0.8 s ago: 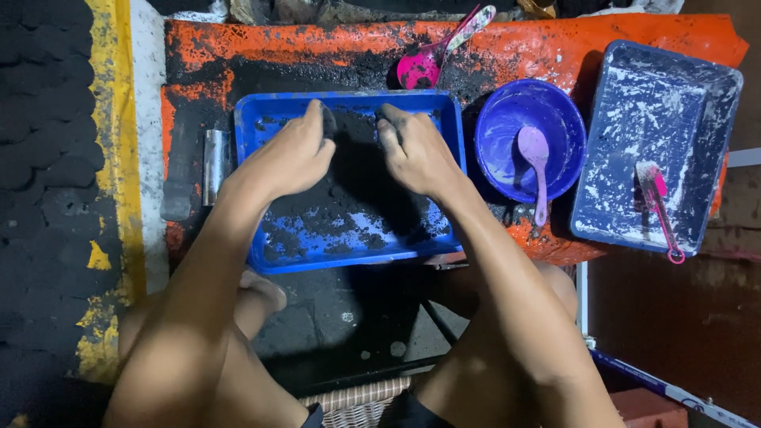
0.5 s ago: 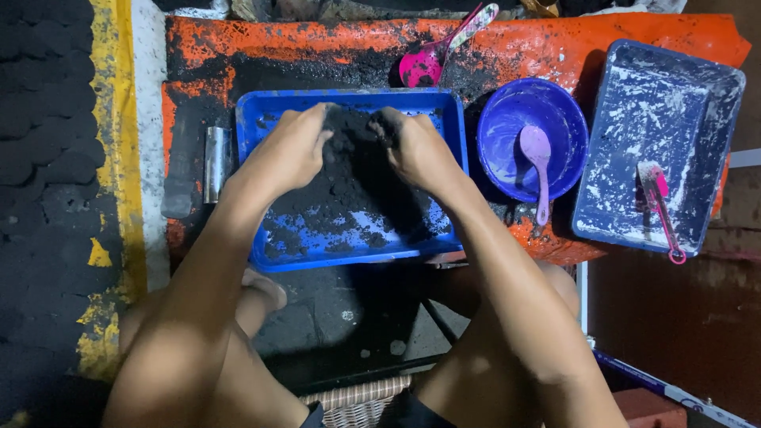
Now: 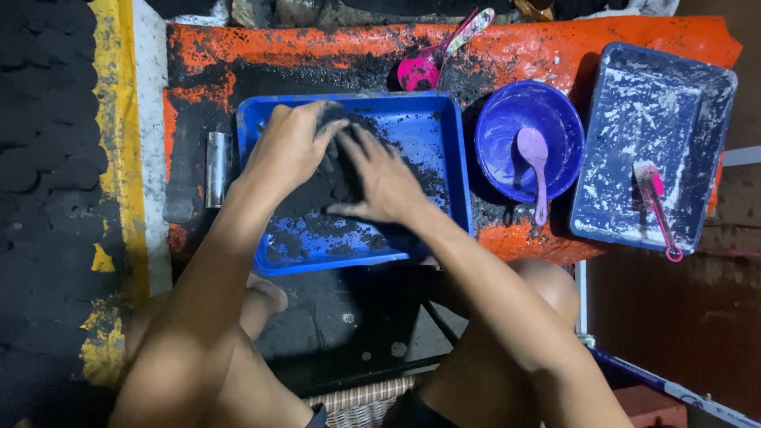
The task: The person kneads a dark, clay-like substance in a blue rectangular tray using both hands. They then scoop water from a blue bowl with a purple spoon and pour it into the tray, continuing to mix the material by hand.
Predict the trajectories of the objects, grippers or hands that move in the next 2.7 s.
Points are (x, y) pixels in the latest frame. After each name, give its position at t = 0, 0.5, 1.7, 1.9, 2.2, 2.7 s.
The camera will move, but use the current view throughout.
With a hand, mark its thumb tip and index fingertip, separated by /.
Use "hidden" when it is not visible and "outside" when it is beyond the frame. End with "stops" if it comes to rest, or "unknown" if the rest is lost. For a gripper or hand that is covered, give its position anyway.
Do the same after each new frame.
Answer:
dark clay-like substance: (337, 169) (342, 166) (350, 164) (353, 164) (363, 171) (362, 173)
left hand: (339, 126)/(336, 113) (315, 158)/(316, 148) (321, 164)/(327, 140) (338, 158)/(313, 123) (377, 205)/(362, 148) (358, 184)/(348, 184)
right hand: (326, 214)/(338, 137) (348, 177)/(339, 160) (375, 181)/(364, 166) (379, 194)/(382, 153) (368, 212)/(369, 145) (377, 189)/(376, 182)

